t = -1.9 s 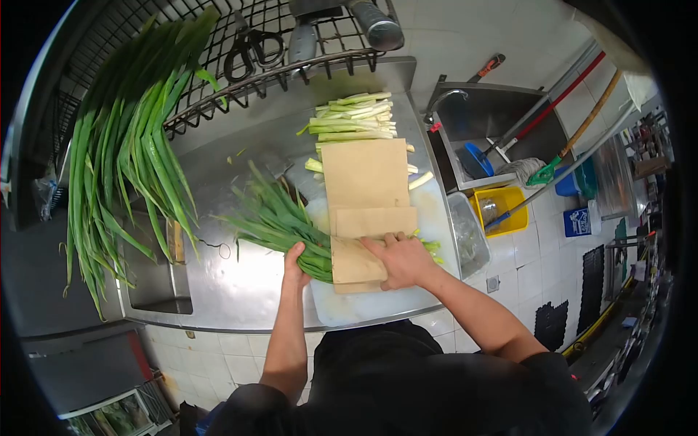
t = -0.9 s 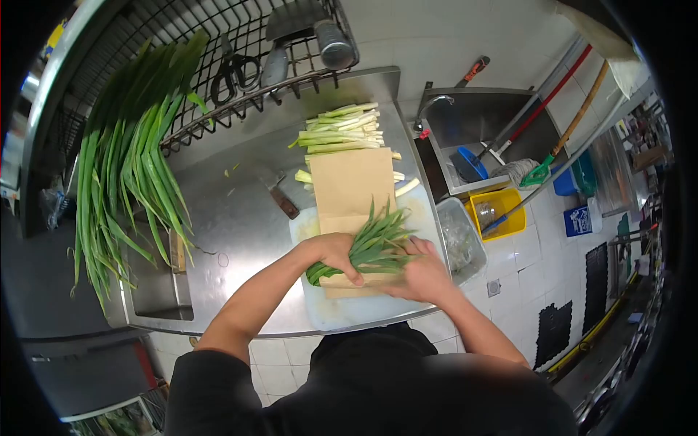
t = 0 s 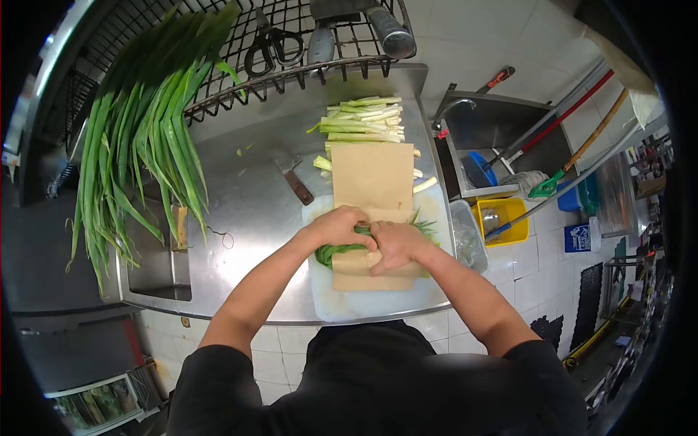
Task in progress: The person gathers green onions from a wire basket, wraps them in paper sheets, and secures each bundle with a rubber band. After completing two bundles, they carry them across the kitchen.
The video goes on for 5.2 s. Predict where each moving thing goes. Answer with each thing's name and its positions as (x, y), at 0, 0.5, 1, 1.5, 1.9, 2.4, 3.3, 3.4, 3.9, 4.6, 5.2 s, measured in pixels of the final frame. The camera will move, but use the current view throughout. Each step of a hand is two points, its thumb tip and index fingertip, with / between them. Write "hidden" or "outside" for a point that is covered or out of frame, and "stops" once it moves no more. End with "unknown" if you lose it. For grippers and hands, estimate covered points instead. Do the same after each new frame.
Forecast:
folded bunch of green onions: (358, 242) (358, 236) (360, 237) (373, 235) (374, 227) (373, 228) (372, 228) (372, 228) (372, 231) (377, 243) (378, 250)
brown paper sheet: (362, 261) (363, 257) (364, 256) (374, 251) (375, 238) (374, 237) (372, 241) (372, 241) (374, 241) (377, 248) (376, 262)
left hand: (373, 251)/(369, 224) (349, 182)/(345, 189) (367, 260)/(330, 214) (354, 261)/(361, 230) (356, 255)/(368, 228) (363, 251)/(372, 208) (362, 257)/(366, 213) (361, 259)/(366, 214) (362, 256)/(374, 212) (373, 270)/(375, 219) (370, 280)/(363, 235)
right hand: (375, 269)/(375, 231) (377, 265)/(373, 225) (376, 267)/(373, 228) (385, 269)/(387, 218) (386, 260)/(387, 224) (385, 257)/(387, 218) (383, 262)/(387, 216) (382, 261)/(387, 214) (382, 262)/(385, 214) (381, 267)/(389, 220) (379, 272)/(386, 241)

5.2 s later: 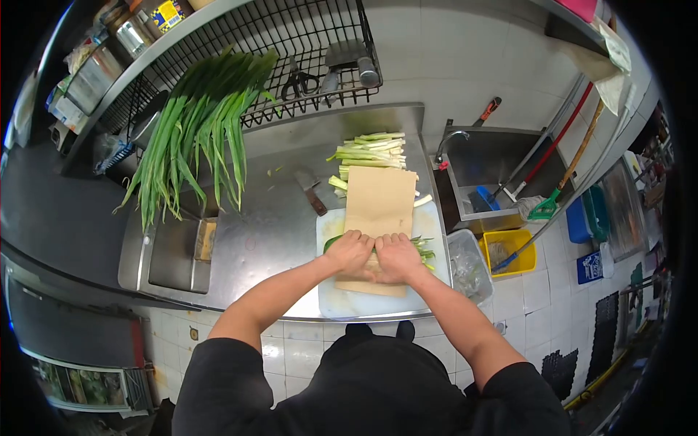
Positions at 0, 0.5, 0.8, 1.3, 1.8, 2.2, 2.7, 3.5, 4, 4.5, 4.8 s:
folded bunch of green onions: (376, 253) (374, 256) (358, 252) (270, 303) (212, 318) (233, 287) (273, 268) (350, 280) (342, 276) (350, 273) (355, 274)
brown paper sheet: (374, 264) (378, 265) (376, 263) (276, 304) (211, 315) (232, 279) (269, 258) (340, 274) stops
thin rubber band: (250, 252) hidden hidden hidden hidden (256, 284) (333, 307) (381, 306) hidden hidden hidden
left hand: (368, 280)/(365, 241) (372, 279)/(373, 230) (367, 274)/(370, 239) (270, 322)/(264, 295) (200, 317)/(216, 314) (211, 279)/(239, 273) (247, 256)/(274, 250) (332, 269)/(348, 256) (348, 279)/(346, 264) (337, 270)/(361, 260) (331, 269)/(353, 253)
right hand: (376, 273)/(384, 245) (376, 275)/(381, 240) (375, 275)/(380, 234) (269, 238)/(280, 233) (249, 244)/(249, 238) (249, 280)/(251, 279) (347, 304)/(335, 299) (392, 323)/(393, 319) (403, 320)/(396, 306) (368, 336)/(361, 318) (403, 320)/(410, 297)

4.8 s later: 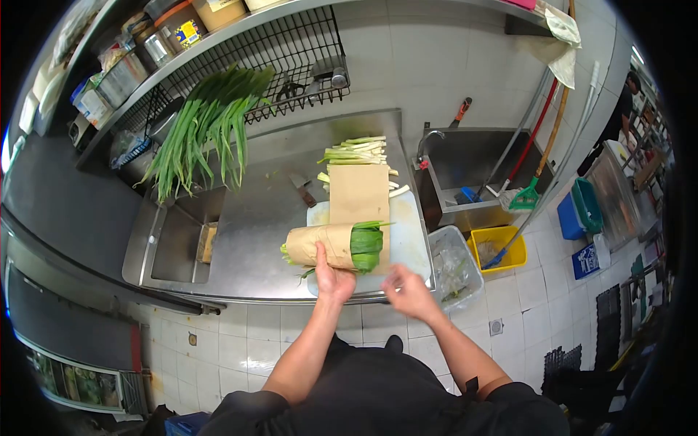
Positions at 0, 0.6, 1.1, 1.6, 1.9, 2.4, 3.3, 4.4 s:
folded bunch of green onions: (337, 246) (348, 257) (349, 256) (343, 253) (352, 254) (338, 249) (306, 239) (253, 210)
brown paper sheet: (323, 245) (343, 257) (345, 256) (359, 257) (369, 244) (352, 240) (330, 259) (258, 215)
left hand: (315, 240)/(335, 229) (352, 244)/(355, 253) (341, 248)/(354, 258) (345, 275)/(354, 229) (344, 258)/(360, 224) (338, 246)/(351, 243) (307, 259)/(299, 232) (195, 223)/(210, 216)
right hand: (379, 283)/(386, 264) (370, 244)/(393, 222) (357, 261)/(362, 260) (366, 249)/(367, 248) (371, 270)/(374, 272) (352, 255)/(356, 254) (341, 240)/(361, 256) (257, 87)/(262, 84)

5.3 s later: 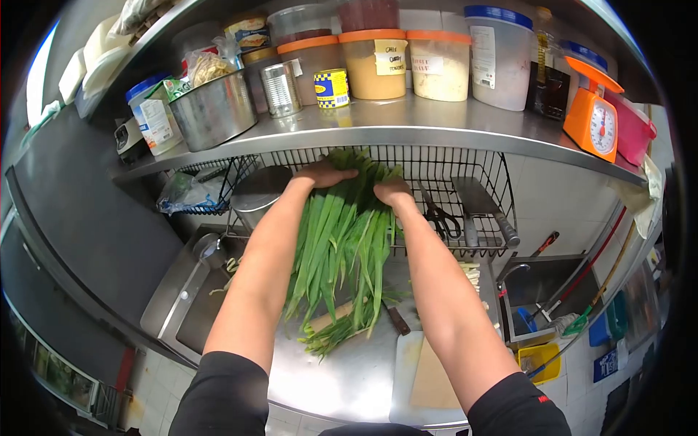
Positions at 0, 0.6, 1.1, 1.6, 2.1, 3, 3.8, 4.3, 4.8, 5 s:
large bunch of long green onions: (340, 229) (342, 233) (339, 233) (333, 232) (333, 231) (319, 225) (303, 250) (421, 362) (422, 366) (417, 367)
left hand: (357, 170)/(337, 157) (353, 166)/(340, 170) (344, 151)/(349, 164) (335, 154)/(348, 165) (343, 146)/(349, 162) (322, 142)/(343, 150) (320, 180)/(324, 180) (437, 375)/(462, 336) (461, 369)/(472, 345) (463, 375)/(467, 341)
right hand: (377, 182)/(383, 185) (370, 173)/(377, 183) (362, 168)/(370, 175) (348, 163)/(360, 176) (354, 158)/(360, 164) (343, 159)/(372, 147) (352, 206)/(396, 207) (421, 373)/(440, 360) (455, 370)/(431, 382) (455, 371)/(427, 383)

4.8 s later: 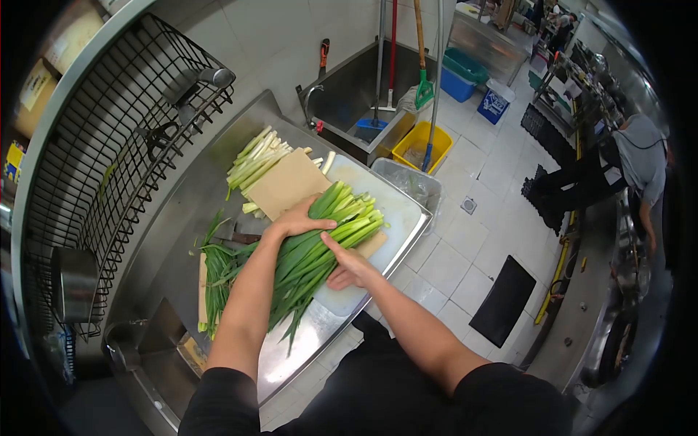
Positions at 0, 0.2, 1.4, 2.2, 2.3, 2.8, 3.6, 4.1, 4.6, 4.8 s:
large bunch of long green onions: (308, 251) (305, 255) (293, 264) (318, 273) (318, 271) (319, 273) (312, 277) (311, 274) (309, 276) (315, 273)
brown paper sheet: (297, 192) (297, 192) (294, 198) (309, 219) (310, 215) (303, 216) (298, 216) (293, 207) (294, 203) (298, 199)
small green onion leaf scrap: (106, 182) (106, 182) (106, 182) (106, 182) (106, 182) (106, 182) (106, 182) (110, 174) (105, 178) (91, 176)
left hand: (334, 223)/(325, 192) (343, 224)/(316, 194) (348, 240)/(317, 195) (363, 244)/(337, 208) (360, 241)/(335, 207) (358, 240)/(331, 211) (190, 200)/(203, 194) (105, 182)/(99, 185) (98, 190)/(92, 194) (84, 190)/(83, 189)
right hand: (329, 229)/(330, 254) (331, 229)/(328, 259) (366, 262)/(362, 258) (371, 263)/(372, 258) (367, 261)/(369, 253) (355, 261)/(333, 221) stops

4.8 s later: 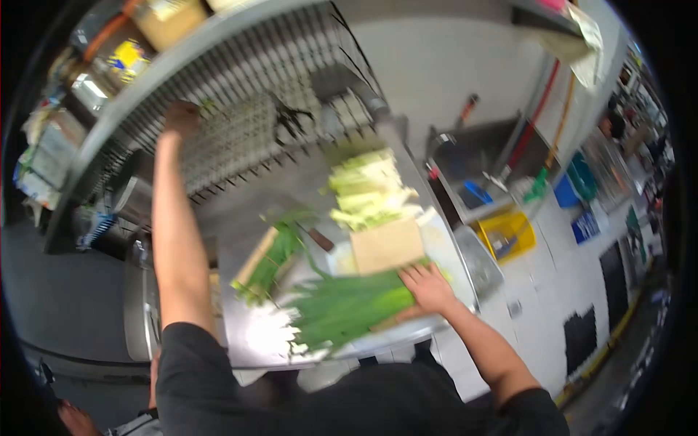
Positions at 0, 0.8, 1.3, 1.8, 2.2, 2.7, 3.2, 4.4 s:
large bunch of long green onions: (360, 304) (368, 298) (347, 296) (346, 285) (352, 302) (347, 291) (350, 281) (345, 274)
brown paper sheet: (388, 251) (388, 244) (387, 248) (387, 248) (394, 271) (398, 279) (399, 280) (399, 267)
left hand: (194, 117)/(193, 115) (388, 264)/(393, 263) (404, 288)/(392, 259) (389, 296)/(385, 259) (395, 314)/(389, 292) (401, 309)/(397, 269) (393, 306)/(389, 272) (392, 291)/(386, 244)
right hand: (398, 315)/(402, 268) (397, 313)/(402, 258) (395, 295)/(399, 264) (397, 296)/(391, 251) (407, 315)/(400, 271) (407, 304)/(405, 276) (410, 305)/(410, 268) (402, 279)/(400, 248)

